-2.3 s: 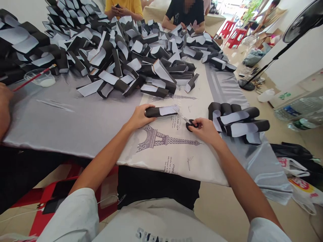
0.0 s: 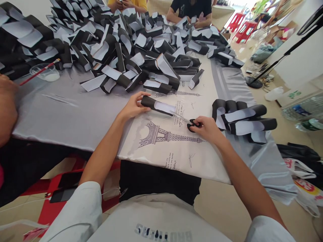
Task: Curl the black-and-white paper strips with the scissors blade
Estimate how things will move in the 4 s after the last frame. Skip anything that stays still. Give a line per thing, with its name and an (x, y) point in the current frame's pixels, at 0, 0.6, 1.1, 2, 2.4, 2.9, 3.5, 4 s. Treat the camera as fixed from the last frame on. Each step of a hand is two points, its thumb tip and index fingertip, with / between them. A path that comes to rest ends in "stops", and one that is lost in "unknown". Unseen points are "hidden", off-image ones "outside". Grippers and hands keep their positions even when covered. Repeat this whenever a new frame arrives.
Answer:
black-handled scissors: (188, 122) (188, 123) (187, 122) (188, 124) (185, 125) (186, 124) (187, 117) (183, 115)
left hand: (152, 110)/(151, 97) (153, 111)/(151, 97) (153, 112)/(152, 97) (155, 111)/(152, 94) (154, 110)/(149, 91) (151, 105)/(143, 92) (151, 103)/(146, 88) (149, 104)/(146, 89)
right hand: (190, 127)/(198, 128) (190, 127)/(198, 128) (188, 127)/(196, 128) (188, 128)/(196, 129) (187, 130)/(192, 130) (188, 128)/(196, 130) (185, 124)/(191, 130) (179, 118)/(191, 124)

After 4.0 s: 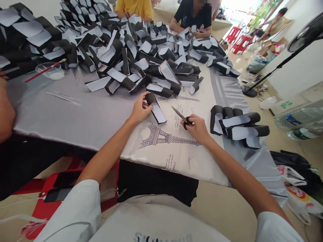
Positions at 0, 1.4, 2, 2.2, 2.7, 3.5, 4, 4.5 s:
black-handled scissors: (184, 118) (176, 126) (179, 122) (179, 123) (177, 126) (176, 128) stops
right hand: (180, 121)/(190, 128) (173, 129)/(189, 131) (179, 125)/(189, 128) (178, 126)/(191, 128) (177, 131)/(188, 131) (175, 133)/(189, 134) (174, 134)/(189, 135) (174, 135)/(188, 135)

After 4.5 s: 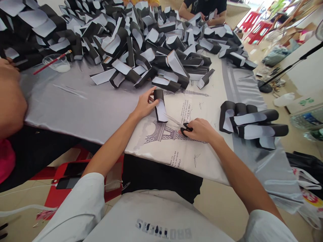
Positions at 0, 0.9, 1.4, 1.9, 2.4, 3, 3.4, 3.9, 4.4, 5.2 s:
curled black-and-white paper strip: (160, 106) (160, 107) (160, 108) (161, 109) (161, 110) (161, 110) (161, 111) (160, 112) stops
left hand: (158, 101)/(157, 87) (162, 99)/(163, 92) (163, 100)/(164, 92) (164, 101)/(164, 94) (165, 102)/(165, 94) (165, 102)/(166, 95) (165, 103)/(166, 95) (165, 98)/(167, 97) (166, 100)/(168, 97) (167, 101)/(169, 98)
right hand: (180, 131)/(195, 132) (178, 133)/(192, 136) stops

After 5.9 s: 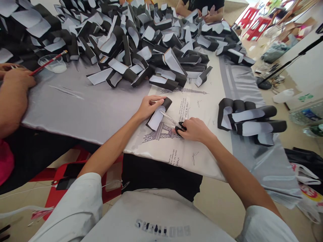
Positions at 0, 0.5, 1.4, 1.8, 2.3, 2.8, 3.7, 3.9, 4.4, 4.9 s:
curled black-and-white paper strip: (158, 114) (158, 113) (158, 111) (158, 111) (158, 110) (158, 110) (157, 109) stops
left hand: (165, 100)/(167, 98) (165, 100)/(167, 98) (163, 97)/(164, 95) (162, 96)/(163, 94) (162, 96)/(162, 94) (162, 95)/(162, 94) (160, 95)/(161, 93) (159, 94)/(160, 92) stops

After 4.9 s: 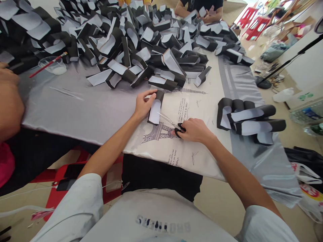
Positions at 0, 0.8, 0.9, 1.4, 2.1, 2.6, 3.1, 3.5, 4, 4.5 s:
curled black-and-white paper strip: (156, 108) (156, 105) (156, 105) (156, 104) (156, 104) (155, 103) (154, 102) (153, 100) stops
left hand: (157, 93)/(158, 91) (155, 92)/(152, 86) (155, 92)/(152, 86) (154, 91)/(152, 87) (153, 90)/(151, 87) (151, 89)/(149, 86) (149, 89)/(147, 85) (147, 89)/(144, 85) (146, 88)/(143, 84) (144, 87)/(141, 83)

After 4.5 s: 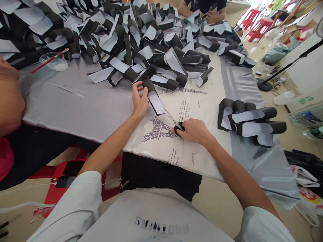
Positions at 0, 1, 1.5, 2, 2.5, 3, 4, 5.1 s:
left hand: (146, 85)/(143, 82) (142, 85)/(140, 80) (141, 84)/(139, 80) (141, 81)/(137, 82) (142, 82)/(137, 83) (142, 82)/(137, 83) (142, 82)/(136, 82) (146, 84)/(143, 83)

